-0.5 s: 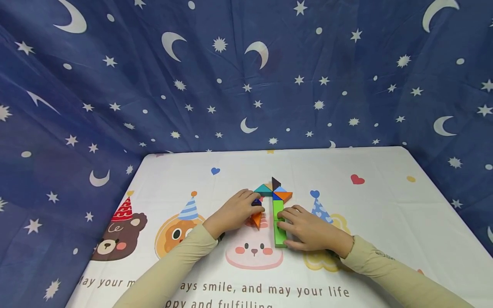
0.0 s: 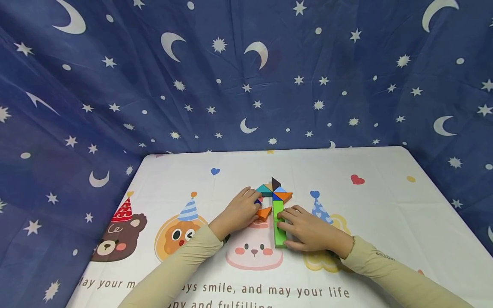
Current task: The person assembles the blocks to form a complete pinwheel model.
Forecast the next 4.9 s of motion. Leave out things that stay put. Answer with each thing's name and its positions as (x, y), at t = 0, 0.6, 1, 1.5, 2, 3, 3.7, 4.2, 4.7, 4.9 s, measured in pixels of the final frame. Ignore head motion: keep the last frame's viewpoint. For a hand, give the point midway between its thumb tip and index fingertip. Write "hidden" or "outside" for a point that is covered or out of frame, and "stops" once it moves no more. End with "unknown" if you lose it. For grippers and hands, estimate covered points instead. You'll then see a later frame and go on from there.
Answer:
orange triangular block: (264, 213) (268, 211) (268, 205) (268, 202) (267, 202) (267, 202) (267, 207) (265, 213) (262, 209) (266, 210)
dark blue triangular block: (258, 202) hidden hidden hidden (255, 201) (243, 200) hidden hidden hidden hidden
left hand: (258, 212) (264, 212) (264, 205) (264, 202) (247, 203) (242, 198) (260, 211) (260, 207) (255, 212) (261, 216)

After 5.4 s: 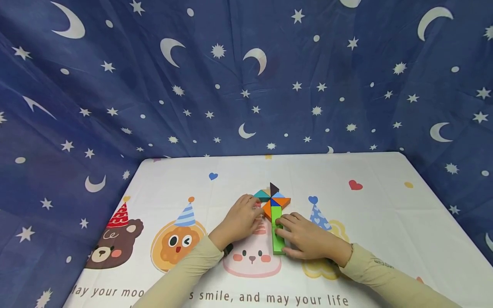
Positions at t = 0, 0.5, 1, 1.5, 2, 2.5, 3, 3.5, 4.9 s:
dark blue triangular block: hidden hidden hidden hidden (243, 205) (256, 207) (254, 206) (259, 203) (262, 201)
left hand: (261, 215) (261, 207) (262, 204) (250, 201) (237, 206) (250, 206) (247, 207) (253, 206) (257, 209)

